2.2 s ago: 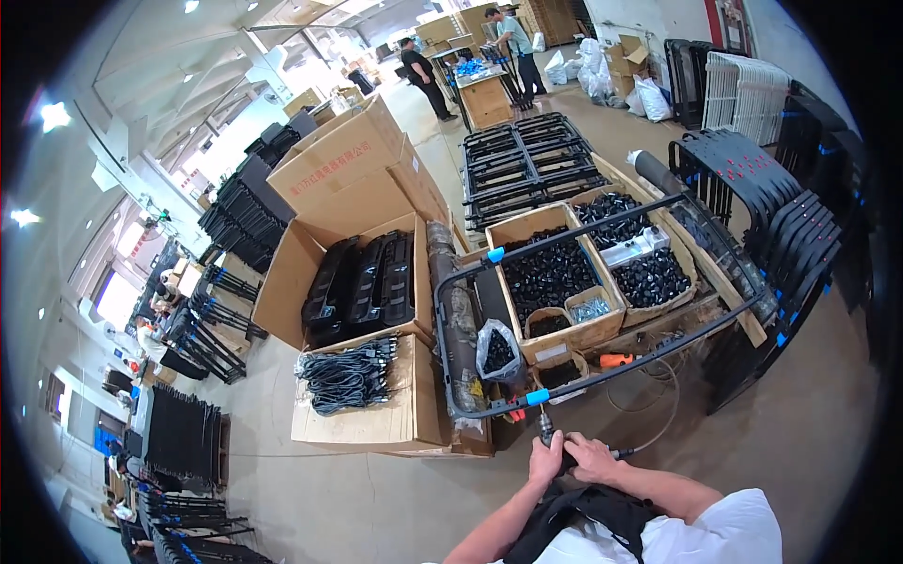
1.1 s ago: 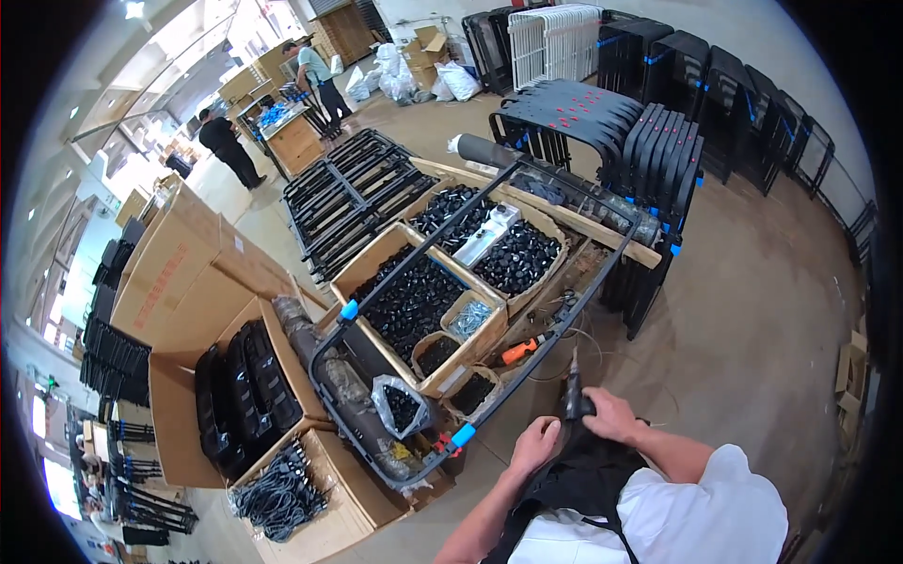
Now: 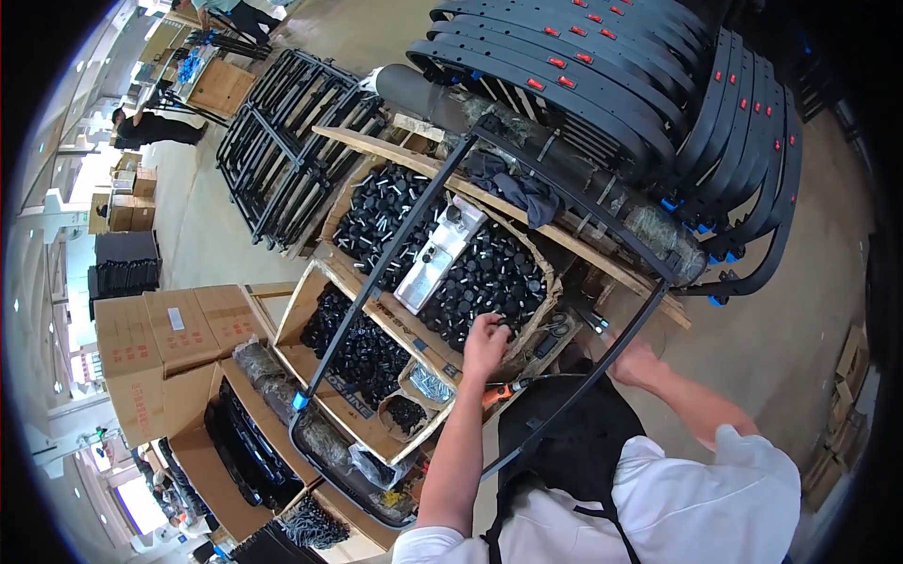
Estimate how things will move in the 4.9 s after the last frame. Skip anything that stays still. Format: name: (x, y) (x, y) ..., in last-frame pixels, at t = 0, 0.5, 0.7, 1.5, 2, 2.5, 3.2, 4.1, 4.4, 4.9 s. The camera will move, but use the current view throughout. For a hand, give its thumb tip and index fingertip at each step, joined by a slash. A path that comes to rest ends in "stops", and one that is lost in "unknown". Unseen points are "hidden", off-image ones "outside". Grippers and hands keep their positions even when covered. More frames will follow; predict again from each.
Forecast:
black threaded knob: (497, 324) (459, 253) (427, 197) (458, 135) (466, 132) stops
black threaded knob: hidden hidden hidden (598, 325) (677, 300) (673, 294) (675, 281) (681, 291) (682, 291) (674, 282)
left hand: (507, 326)/(498, 319) (457, 251)/(464, 241) (437, 195)/(434, 185) (464, 138)/(461, 125) (464, 136)/(461, 121) (475, 134)/(476, 124) (462, 129)/(467, 114) (473, 134)/(472, 123) (473, 133)/(474, 121) (475, 134)/(472, 114)
right hand: (610, 356)/(605, 333) (510, 331)/(515, 334) (504, 334)/(506, 335) (595, 339)/(587, 322) (674, 317)/(677, 295) (675, 308)/(674, 289) (674, 285)/(684, 278) (688, 317)/(700, 307) (694, 310)/(699, 298) (677, 300)/(689, 289)

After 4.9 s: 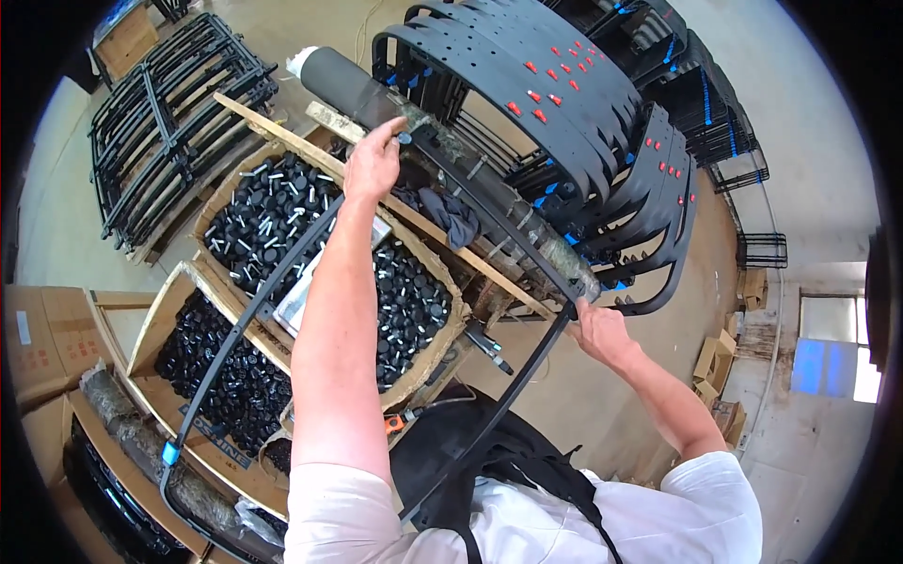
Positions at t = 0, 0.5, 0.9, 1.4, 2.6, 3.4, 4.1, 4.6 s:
black tubular metal frame with blue clips: (378, 338) (358, 344) (369, 338) (361, 339) (350, 374) (354, 361) (340, 366) (340, 380)
black threaded knob: hidden hidden hidden hidden hidden hidden (248, 286) (336, 405)
left hand: (404, 146)/(406, 124) (317, 142)/(287, 133) (375, 138)/(342, 110) (388, 152)/(397, 129) (283, 246)/(284, 257) (313, 225)/(305, 211) (241, 289)/(246, 276) (335, 412)/(334, 399)
right hand: (576, 326)/(587, 316) (571, 320)/(587, 318) (570, 321)/(585, 320) (571, 317)/(585, 316) (407, 142)/(427, 135) (400, 141)/(429, 141) (399, 143)/(427, 137) (404, 143)/(422, 134)

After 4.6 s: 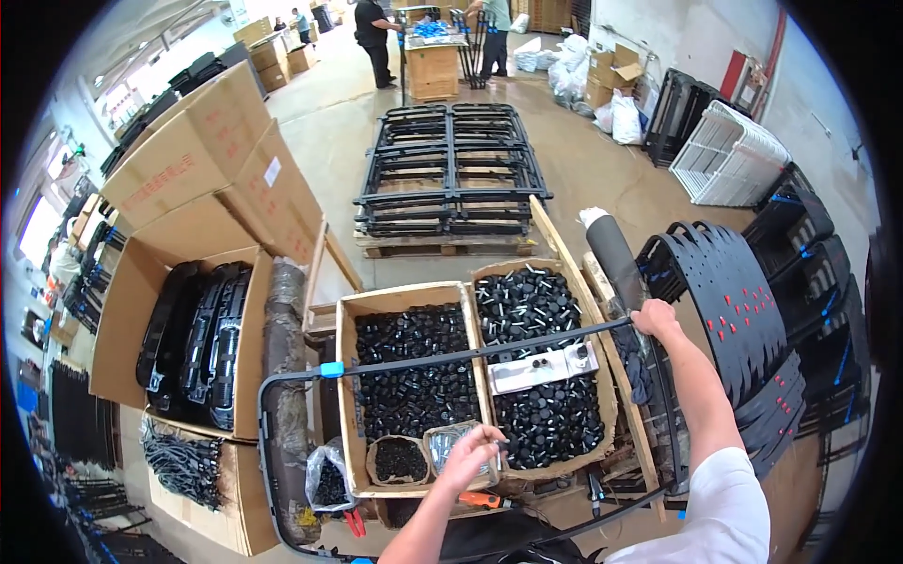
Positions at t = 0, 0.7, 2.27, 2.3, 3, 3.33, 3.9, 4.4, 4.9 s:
black threaded knob: (499, 443) (480, 440) (492, 552) (497, 552) (503, 551) (507, 549) (510, 548) (513, 545) (519, 549)
black threaded knob: hidden (503, 417) (471, 332) (471, 332) (467, 334) (471, 334) (478, 333) (476, 331) (486, 332)
left hand: (495, 446)/(501, 438) (486, 450)/(490, 433) (497, 560)/(494, 543) (500, 561)/(497, 543) outside/(519, 548) (521, 561)/(518, 543) (512, 556)/(518, 544) (529, 556)/(529, 543) (519, 558)/(524, 541)
right hand: (634, 313)/(645, 313) (508, 418)/(504, 409) (468, 340)/(482, 334) (467, 338)/(481, 331) (465, 337)/(466, 324) (472, 337)/(476, 324) (481, 332)/(492, 324) (472, 327)/(486, 320) (496, 331)/(496, 322)

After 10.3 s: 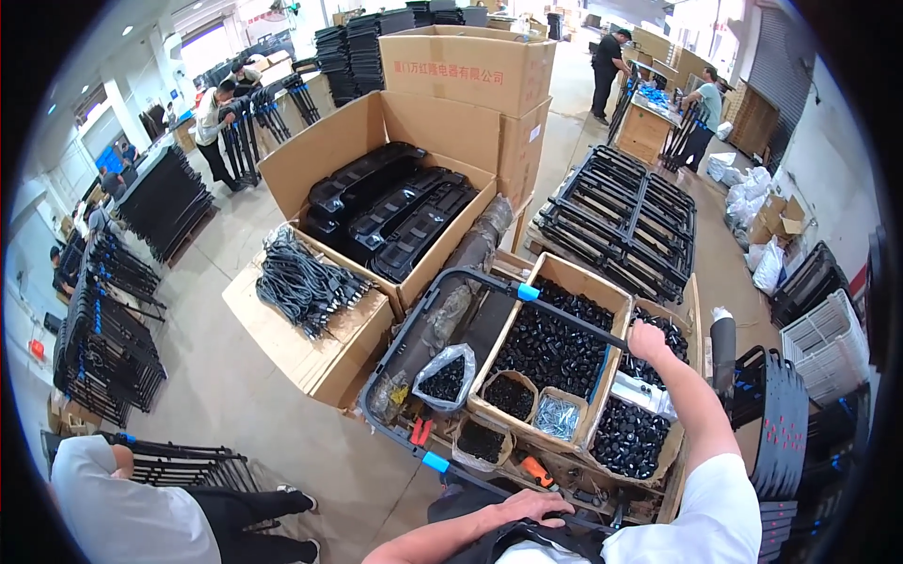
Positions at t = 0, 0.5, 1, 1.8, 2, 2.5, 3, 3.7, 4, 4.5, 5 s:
left hand: (561, 525)/(572, 510) (562, 527)/(559, 504) (560, 522)/(552, 503) (451, 430)/(448, 429) (386, 405)/(373, 398) (373, 394)/(360, 388) stops

